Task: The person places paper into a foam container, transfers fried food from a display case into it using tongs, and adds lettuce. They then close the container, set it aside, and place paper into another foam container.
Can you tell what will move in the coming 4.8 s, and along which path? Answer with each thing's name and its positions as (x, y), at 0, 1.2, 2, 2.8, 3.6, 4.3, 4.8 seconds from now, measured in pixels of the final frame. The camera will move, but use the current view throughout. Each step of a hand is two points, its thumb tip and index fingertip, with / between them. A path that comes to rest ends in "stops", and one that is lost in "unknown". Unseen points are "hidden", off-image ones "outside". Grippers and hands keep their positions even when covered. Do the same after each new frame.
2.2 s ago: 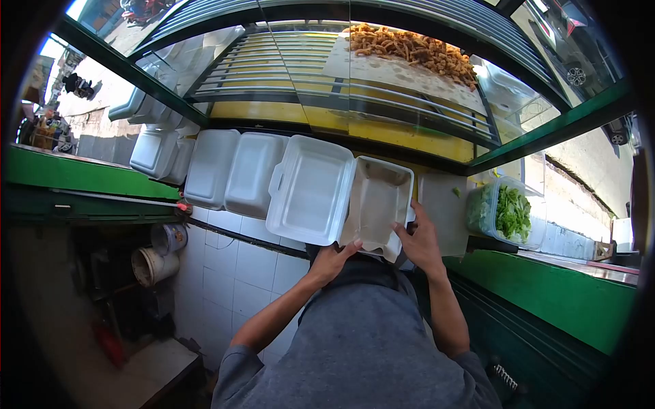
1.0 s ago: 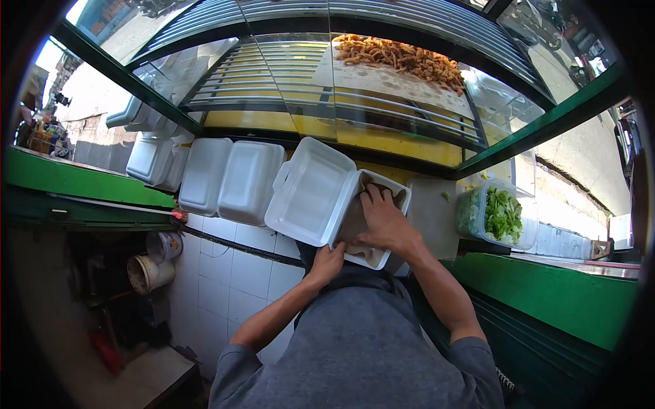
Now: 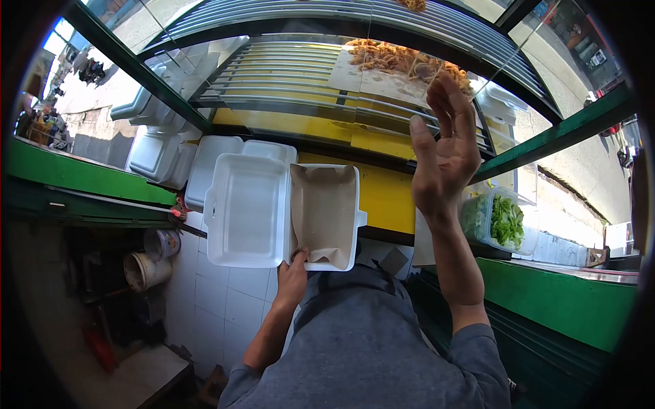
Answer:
white foam clamshell container: (286, 214) (335, 194) (293, 196) (279, 186) (293, 190) (301, 191) (310, 191)
brown paper liner: (323, 215) (374, 200) (332, 201) (314, 197) (328, 201) (339, 197) (345, 203)
metal tongs: hidden (423, 168) (378, 193) (411, 99) (443, 201) (387, 224) (400, 187)
sliding glass door: (374, 72) (295, 58) stops
fried food strip: hidden hidden hidden hidden (386, 155) (322, 215) (345, 168)
left hand: (302, 248)/(306, 252) (342, 231)/(344, 232) (305, 230)/(309, 234) (281, 229)/(282, 227) (294, 229)/(299, 232) (306, 238)/(310, 237) (316, 236)/(319, 234)
right hand: (418, 122)/(445, 78) (430, 192)/(436, 189) (370, 224)/(379, 219) (435, 130)/(443, 106) (467, 253)/(477, 221) (429, 253)/(432, 220) (436, 221)/(439, 188)

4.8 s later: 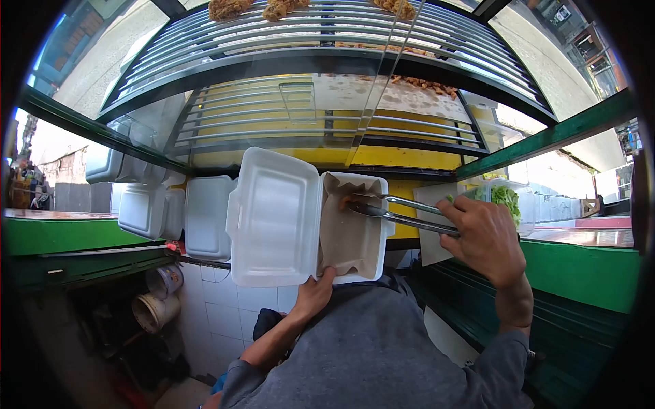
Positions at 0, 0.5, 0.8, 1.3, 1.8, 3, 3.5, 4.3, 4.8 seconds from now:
metal tongs: (407, 213) (446, 122) (431, 91) (457, 183) (433, 188) (444, 169) (409, 98) (434, 121) (449, 170)
fried food strip: hidden hidden hidden (384, 121) hidden (360, 206) (363, 212) (368, 205) (372, 203)
clump of fried food strips: hidden hidden hidden hidden hidden hidden hidden (390, 86) (350, 199)
left hand: (330, 266)/(331, 261) (332, 271)/(331, 269) (337, 269)/(337, 269) (339, 261)/(336, 262) (327, 266)/(329, 268) (336, 262)/(334, 260) (337, 261)/(338, 265) (341, 265)/(341, 257) (344, 264)/(343, 258)
right hand: (446, 240)/(445, 207) (471, 160)/(484, 143) (442, 110)/(454, 104) (492, 225)/(495, 202) (461, 218)/(465, 194) (478, 212)/(483, 184) (429, 124)/(438, 115) (457, 152)/(465, 140) (483, 210)/(488, 185)

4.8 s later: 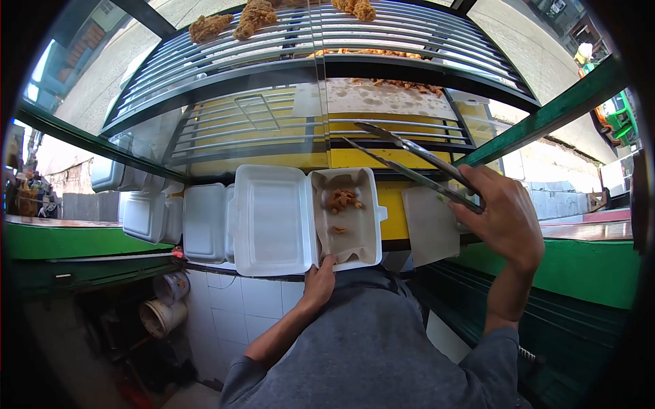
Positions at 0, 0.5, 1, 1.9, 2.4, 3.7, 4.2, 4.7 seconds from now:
metal tongs: (420, 167) (412, 93) (419, 217) (419, 118) (419, 170) (414, 107) (412, 216) (415, 101)
left hand: (334, 266)/(333, 260) (324, 262)/(329, 262) stops
right hand: (458, 205)/(464, 179) (439, 107)/(439, 109) (470, 248)/(467, 209) (440, 147)/(447, 129) (459, 214)/(468, 184) (438, 133)/(444, 123) (449, 247)/(454, 215) (440, 127)/(448, 120)

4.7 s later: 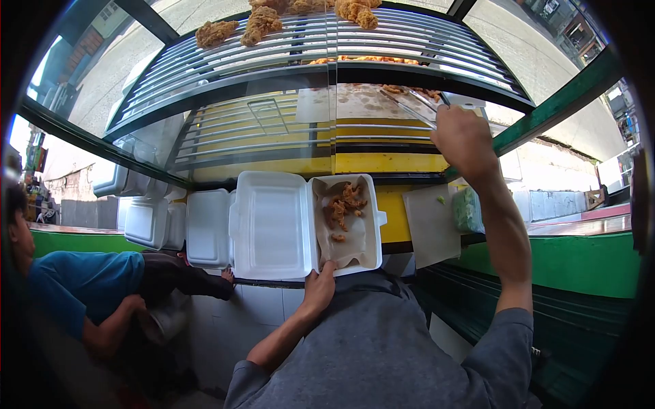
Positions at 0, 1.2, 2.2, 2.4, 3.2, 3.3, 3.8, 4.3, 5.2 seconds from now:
metal tongs: (414, 105) (439, 151) (423, 201) (419, 122) (397, 97) (401, 98) (411, 207) (387, 93) (424, 212)
right hand: (439, 130)/(447, 123) (476, 184)/(482, 164) (465, 234)/(466, 200) (457, 163)/(464, 138) (416, 108)/(420, 93) (425, 110)/(427, 102) (454, 235)/(453, 202) (409, 93)/(407, 74) (474, 235)/(471, 199)

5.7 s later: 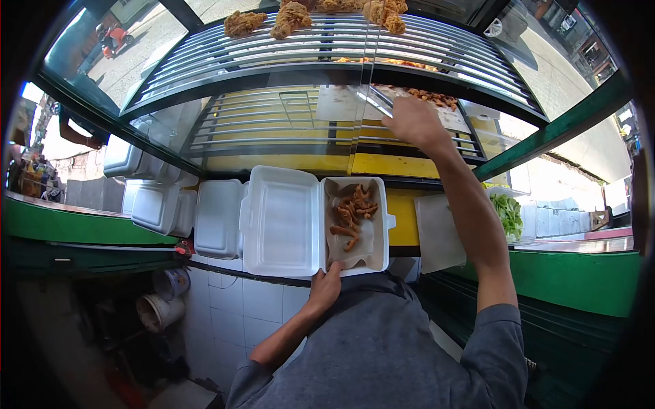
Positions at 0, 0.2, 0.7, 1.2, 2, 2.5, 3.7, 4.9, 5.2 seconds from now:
white foam clamshell container: (319, 224) (316, 224) (320, 222) (309, 224) (283, 238) (266, 237) (282, 226) (398, 238) (409, 238)
brown paper liner: (354, 225) (350, 224) (354, 224) (346, 228) (317, 241) (302, 238) (320, 234) (427, 251) (437, 251)
metal tongs: (376, 99) (397, 105) (433, 222) (387, 236) (200, 163) (228, 137) (509, 145) (536, 249) (544, 245)
sliding glass door: (274, 100) (274, 100) (274, 100) (274, 100) (273, 96) (316, 95) (409, 101) stops
clump of fried food strips: (351, 209) (348, 208) (352, 206) (344, 205) (314, 219) (300, 217) (320, 213) (433, 234) (443, 235)
left hand: (339, 263)/(339, 268) (337, 264)/(337, 269) (341, 267)/(339, 264) (326, 269)/(331, 268) (300, 289)/(301, 278) (289, 292)/(290, 277) (296, 266)/(300, 271) (406, 284)/(402, 280) (418, 284)/(412, 280)
right hand: (387, 116)/(400, 117) (409, 123)/(420, 123) (470, 255)/(471, 228) (426, 257)/(425, 234) (250, 170)/(236, 136) (294, 159)/(287, 119) (494, 176)/(514, 159) (548, 272)/(554, 258) (553, 275)/(559, 261)

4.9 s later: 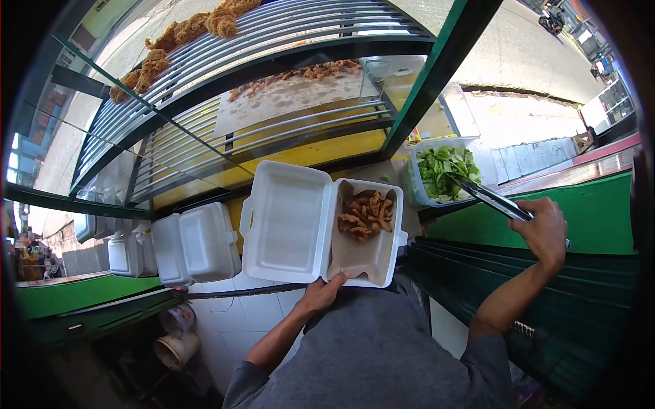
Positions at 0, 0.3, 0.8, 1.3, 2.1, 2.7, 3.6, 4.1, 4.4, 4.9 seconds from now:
white foam clamshell container: (327, 227) (340, 224) (346, 223) (342, 225) (346, 222) (345, 223) (344, 223) (344, 223) (337, 224) (335, 225)
brown paper liner: (363, 233) (376, 230) (381, 230) (377, 235) (381, 231) (381, 232) (381, 232) (380, 232) (373, 232) (372, 231)
metal tongs: (493, 199) (502, 193) (486, 193) (486, 186) (482, 227) (495, 204) (494, 202) (474, 221) (469, 223) (488, 211)
clump of fried food strips: (365, 214) (377, 211) (383, 210) (379, 216) (383, 211) (383, 212) (383, 211) (382, 211) (376, 211) (374, 210)
green lettuce leaf: hidden (463, 162) (375, 247) (370, 252) (373, 249) (370, 254) (370, 254) (369, 253) (364, 254) (363, 252)
left hand: (346, 274)/(346, 268) (360, 271)/(358, 266) (364, 268)/(362, 263) (357, 272)/(356, 270) (365, 270)/(362, 266) (366, 270)/(363, 268) unknown
right hand: (517, 224)/(523, 205) (524, 227)/(530, 208) (515, 223)/(517, 199) (513, 214)/(517, 196) (514, 258)/(519, 227) (519, 231)/(524, 211) (519, 229)/(526, 207) (508, 252)/(514, 220) (507, 247)/(508, 220) (511, 246)/(518, 216)

